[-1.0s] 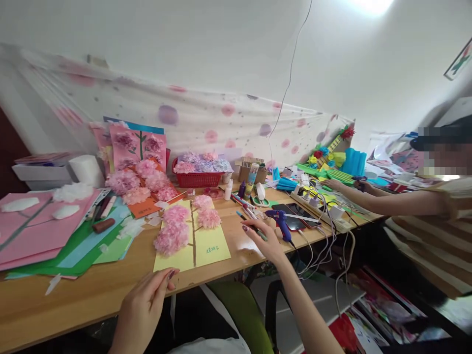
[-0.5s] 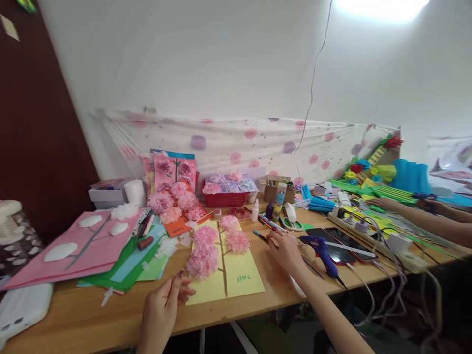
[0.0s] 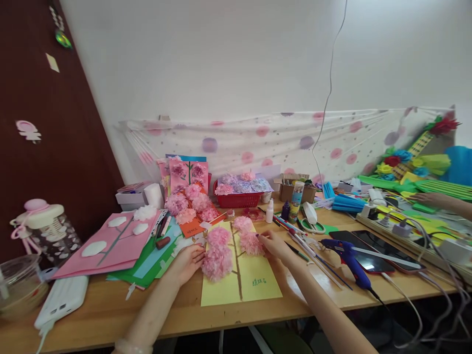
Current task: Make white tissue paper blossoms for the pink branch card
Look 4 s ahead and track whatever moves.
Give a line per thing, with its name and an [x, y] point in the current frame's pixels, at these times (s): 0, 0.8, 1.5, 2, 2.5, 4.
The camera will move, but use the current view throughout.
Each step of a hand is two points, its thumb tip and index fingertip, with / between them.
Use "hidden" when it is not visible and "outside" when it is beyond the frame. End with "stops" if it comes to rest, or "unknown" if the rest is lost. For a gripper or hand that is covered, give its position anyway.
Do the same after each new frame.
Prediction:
yellow card with pink blossoms: [237, 260] [241, 272] [236, 222] [233, 204] [232, 202] [226, 207]
left hand: [202, 250]/[202, 247] [223, 255]/[220, 239] [217, 226]/[217, 218] [216, 213]/[214, 205] [215, 215]/[214, 206] [209, 200]/[202, 201]
right hand: [257, 236]/[260, 239] [260, 236]/[265, 243] [262, 207]/[264, 213] unknown

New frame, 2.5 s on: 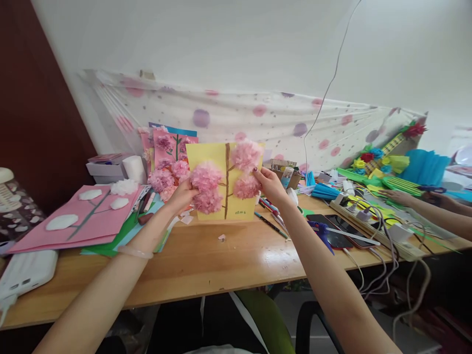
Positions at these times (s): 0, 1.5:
left hand: [206, 194]/[204, 184] [200, 178]/[192, 178]
right hand: [252, 172]/[248, 178] [263, 127]/[255, 128]

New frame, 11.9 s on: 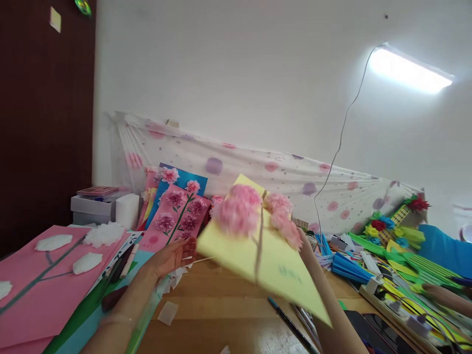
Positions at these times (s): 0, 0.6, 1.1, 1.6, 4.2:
yellow card with pink blossoms: [260, 239] [240, 205] [241, 211] stops
left hand: [189, 241]/[193, 241] [190, 248]/[194, 246] [204, 237]/[203, 238] [220, 246]/[237, 253] [31, 258]/[21, 256]
right hand: [281, 219]/[275, 216] [258, 209]/[256, 209] unknown

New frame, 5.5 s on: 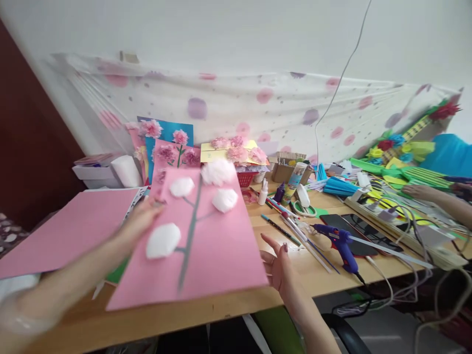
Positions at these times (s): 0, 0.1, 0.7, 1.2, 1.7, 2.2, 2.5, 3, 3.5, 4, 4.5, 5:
pink branch card with white blossoms: [192, 234] [216, 260] [229, 267] [229, 254] stops
white tissue paper squares: [192, 199] [192, 199] [192, 199] [192, 199] [192, 199] [192, 199] [192, 199] [192, 199] [194, 189] [242, 218] [254, 215] [249, 214]
left hand: [174, 203]/[167, 203] [192, 229]/[186, 229] [197, 242]/[194, 230] [215, 238]/[219, 224] [213, 228]/[218, 217] [214, 229]/[216, 216] [208, 225]/[213, 215] [189, 199]/[197, 188] [190, 187]/[193, 188] [241, 225]/[248, 216] [222, 198]/[220, 191] [210, 186]/[206, 181]
right hand: [282, 239]/[260, 236] [283, 237]/[264, 238] [268, 250]/[262, 249] [267, 227]/[261, 221] [248, 210]/[244, 204] [241, 223]/[246, 200] [245, 215]/[247, 200] [248, 222]/[241, 216] [250, 219]/[244, 215] [243, 211]/[235, 218] [249, 210]/[248, 218] [248, 211]/[239, 206]

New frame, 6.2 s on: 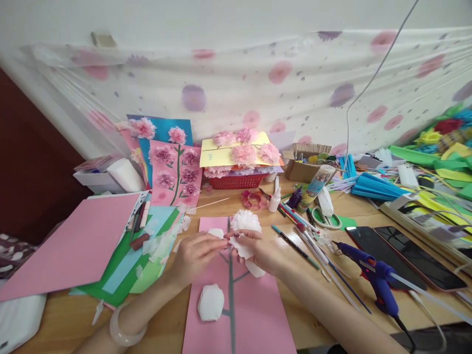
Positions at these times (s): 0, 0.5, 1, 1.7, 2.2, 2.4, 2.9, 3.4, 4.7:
white tissue paper squares: [243, 248] [229, 240] [224, 239] [220, 249] [223, 263] [223, 263] [223, 266] [216, 270] hidden
left hand: [221, 248]/[229, 246] [193, 231]/[196, 233] [190, 233]/[187, 212] [209, 250]/[214, 244] [201, 245]/[207, 240] [170, 231]/[176, 228] [160, 263]/[161, 266] [183, 284]/[186, 291] [140, 274]/[142, 277]
right hand: [232, 236]/[228, 240] [231, 225]/[219, 227] [232, 221]/[217, 221] [225, 256]/[214, 232] [218, 254]/[212, 248] [218, 255]/[212, 248] [218, 257]/[213, 254] [212, 266]/[208, 272] [234, 269]/[236, 274]

